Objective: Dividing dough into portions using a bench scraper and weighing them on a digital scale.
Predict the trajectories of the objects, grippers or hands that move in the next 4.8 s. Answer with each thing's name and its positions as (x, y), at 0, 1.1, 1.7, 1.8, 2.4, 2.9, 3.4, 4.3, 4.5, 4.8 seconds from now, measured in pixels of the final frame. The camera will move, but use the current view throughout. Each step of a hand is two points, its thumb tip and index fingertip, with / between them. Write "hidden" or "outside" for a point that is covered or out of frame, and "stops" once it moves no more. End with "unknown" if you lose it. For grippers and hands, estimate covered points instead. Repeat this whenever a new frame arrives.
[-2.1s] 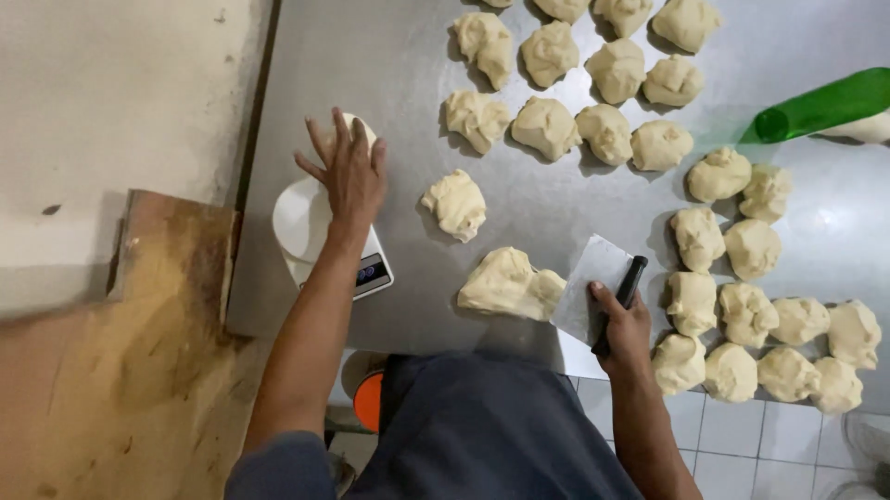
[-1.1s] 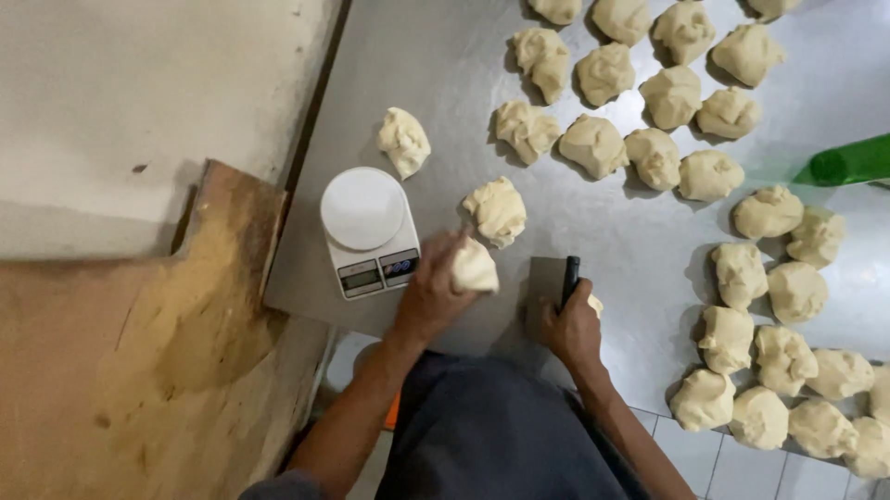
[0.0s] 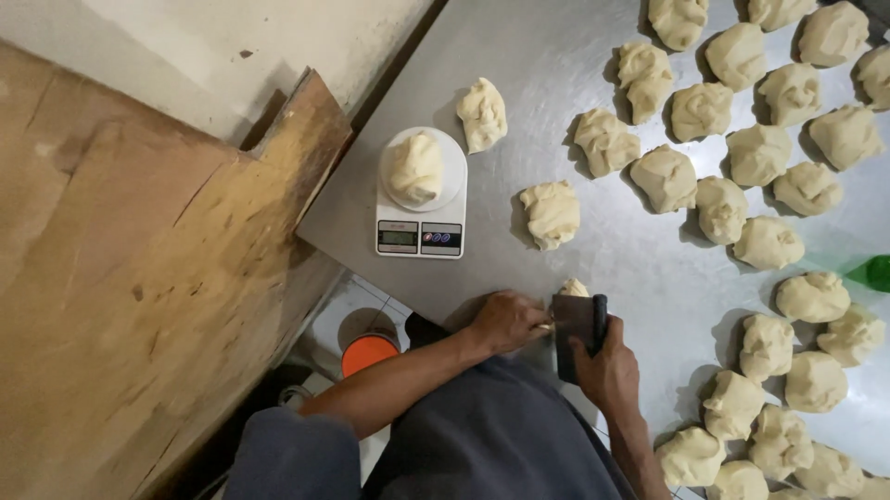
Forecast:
metal bench scraper with black handle: (578, 333) (703, 331) (618, 336) (607, 339) (553, 310) (591, 332) (581, 333) (595, 324) (600, 332) (584, 336)
smooth dough lump: (572, 294) (572, 294) (575, 319) (570, 321) (581, 319) (581, 319) (581, 319) (581, 319) hidden hidden
left hand: (548, 332)/(545, 322) (438, 187)/(437, 168) (571, 305)/(581, 293) (568, 308)/(573, 298) (462, 212)/(461, 191) (553, 316)/(570, 294) (551, 306)/(549, 300) (532, 292)/(544, 280) (556, 306)/(580, 288) (554, 311)/(557, 304)
right hand: (573, 339)/(602, 318) (680, 323)/(699, 317) (614, 335)/(632, 328) (601, 332)/(621, 330) (545, 311)/(573, 304) (585, 326)/(598, 313) (569, 332)/(593, 331) (587, 323)/(597, 311) (594, 326)/(607, 315) (576, 329)/(593, 326)

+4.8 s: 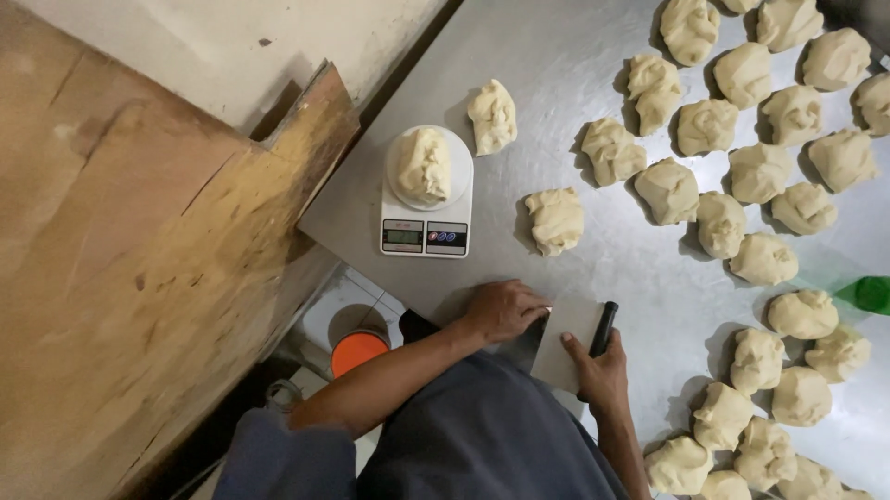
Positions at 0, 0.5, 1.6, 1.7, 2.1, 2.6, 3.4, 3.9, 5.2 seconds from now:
metal bench scraper with black handle: (573, 342) (562, 325) (574, 171) (613, 193) (675, 333) (635, 341) (617, 350) (547, 315) (604, 367)
smooth dough lump: hidden hidden (589, 320) (585, 328) (585, 331) (585, 331) (578, 326) (602, 328) (567, 329)
left hand: (545, 315)/(548, 308) (462, 220)/(444, 209) (547, 319)/(551, 309) (559, 324)/(566, 309) (549, 309)/(563, 283) (469, 224)/(456, 145) (571, 319)/(575, 309) (518, 307)/(520, 301) (551, 332)/(563, 312)
right hand: (566, 334)/(583, 332) (552, 320)/(574, 320) (562, 182)/(586, 164) (595, 194)/(624, 171) (662, 325)/(677, 321) (629, 330)/(646, 322) (606, 346)/(624, 344) (545, 323)/(569, 305) (594, 361)/(612, 361)

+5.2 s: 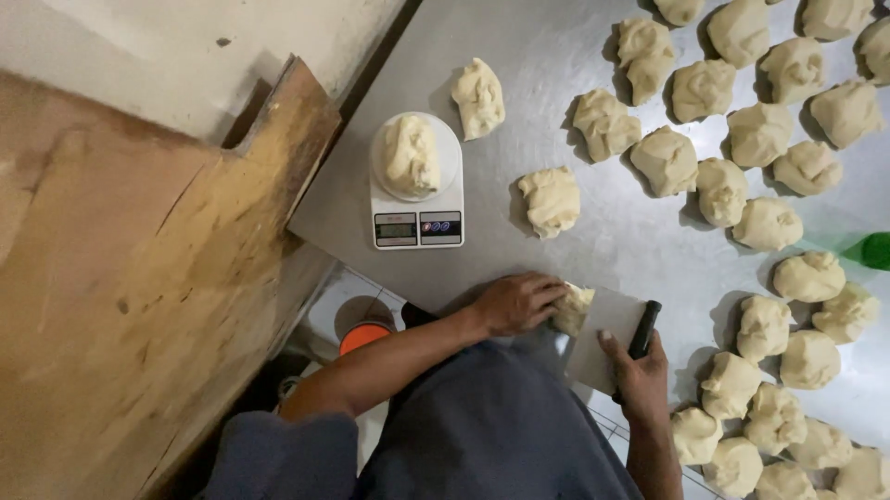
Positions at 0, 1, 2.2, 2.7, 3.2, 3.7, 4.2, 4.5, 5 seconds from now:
metal bench scraper with black handle: (612, 342) (610, 336) (678, 376) (588, 340) (576, 315) (574, 316) (582, 307) (554, 310) (550, 307)
lumpy dough portion: (410, 154) (410, 154) (646, 275) (627, 270) stops
smooth dough lump: (572, 307) (569, 309) (611, 330) (598, 310) (431, 149) (420, 161) stops
left hand: (555, 311)/(566, 290) (567, 318)/(563, 303) (683, 319)/(688, 242) (607, 347)/(622, 299) (482, 178)/(440, 120) (545, 293)/(549, 277) (542, 291)/(550, 278) (550, 273)/(556, 257) (608, 239)/(607, 185)
right hand: (600, 336)/(620, 335) (604, 325)/(621, 327) (691, 367)/(704, 365) (597, 328)/(606, 320) (585, 313)/(593, 301) (573, 310)/(591, 315) (568, 307)/(590, 306) (588, 304)/(596, 291) (630, 195)/(633, 185)

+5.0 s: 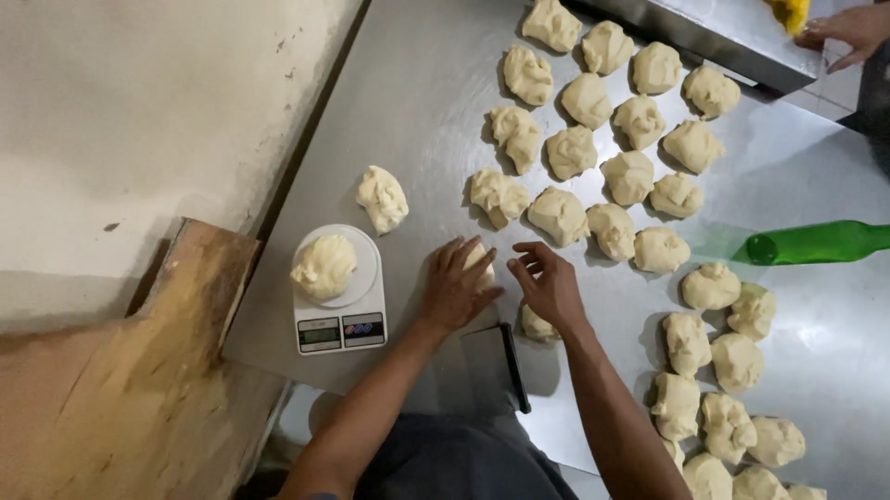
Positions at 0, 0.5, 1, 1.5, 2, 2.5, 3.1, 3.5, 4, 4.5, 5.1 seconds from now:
oblong dough portion: (381, 199) (377, 199) (410, 209) stops
left hand: (506, 299)/(492, 251) (399, 188)/(380, 170) (475, 211)/(459, 174) (514, 203)/(524, 194) (506, 165)/(514, 137) (530, 153)/(523, 136) (550, 77)/(552, 74) (567, 49)/(575, 32) (568, 47)/(568, 46) (559, 38)/(569, 19) (621, 59)/(618, 55)
right hand: (510, 259)/(514, 247) (536, 282)/(534, 272) (526, 222)/(529, 210) (534, 198)/(538, 197) (527, 148)/(529, 136) (572, 88)/(566, 98) (592, 56)/(582, 67) (575, 45)/(579, 43) (614, 41)/(605, 51) (616, 60)/(617, 59) (708, 60)/(697, 70)

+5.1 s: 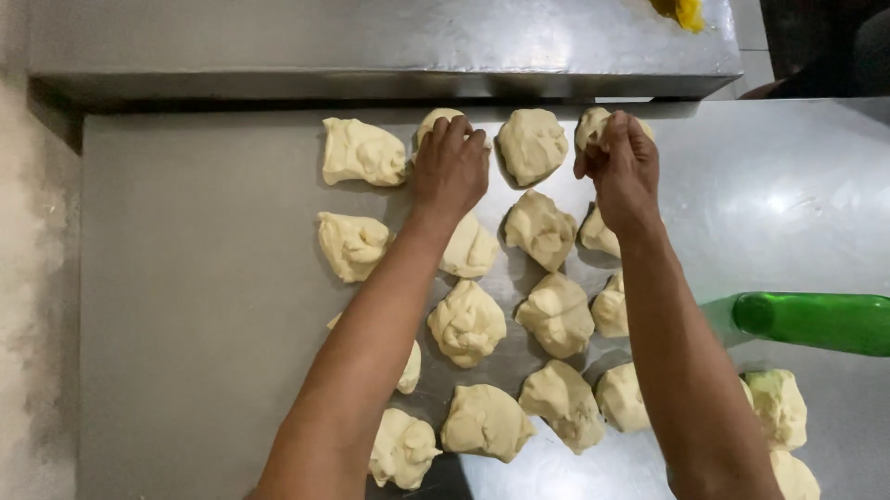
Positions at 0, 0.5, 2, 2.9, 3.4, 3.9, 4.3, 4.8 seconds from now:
left hand: (487, 150)/(482, 142) (540, 175)/(557, 144) outside (627, 478)/(641, 444) outside (525, 477)/(523, 446) outside/(518, 497) outside
right hand: (608, 122)/(599, 138) (553, 164)/(557, 149) outside (623, 434)/(626, 414) outside/(600, 489) (533, 454)/(533, 439) outside (450, 476)/(455, 457)

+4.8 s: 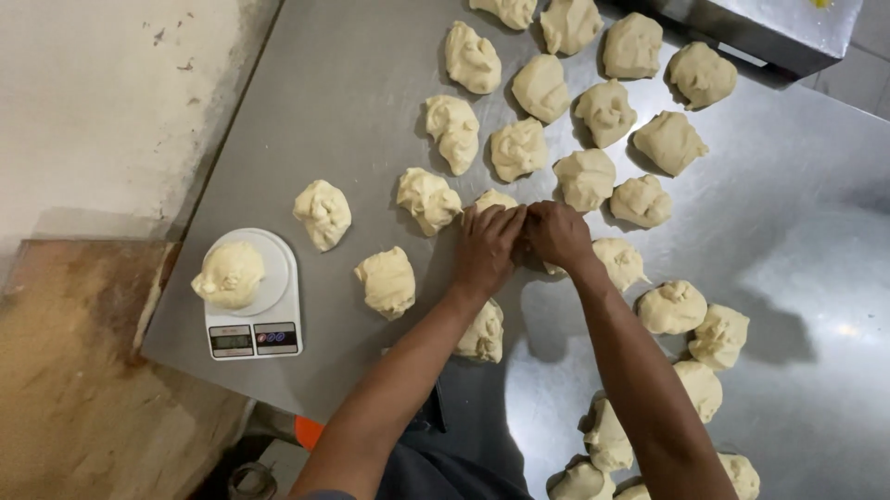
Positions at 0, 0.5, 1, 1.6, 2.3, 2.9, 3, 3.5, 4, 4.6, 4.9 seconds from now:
left hand: (519, 242)/(522, 207) (538, 238)/(534, 208) (558, 166)/(564, 135) (562, 118)/(561, 83) (526, 196)/(529, 172) (305, 414)/(306, 394) (291, 416)/(295, 392) (318, 401)/(319, 381) (297, 390)/(296, 369) (265, 413)/(266, 390) (279, 427)/(280, 403)
right hand: (525, 224)/(531, 219) (584, 161)/(577, 173) (569, 153)/(570, 154) (576, 86)/(573, 74) (575, 201)/(561, 202) (203, 320)/(217, 302) (184, 313)/(197, 293) (349, 296)/(338, 271) (286, 250)/(288, 224) (197, 307)/(197, 294) (288, 315)/(280, 301)

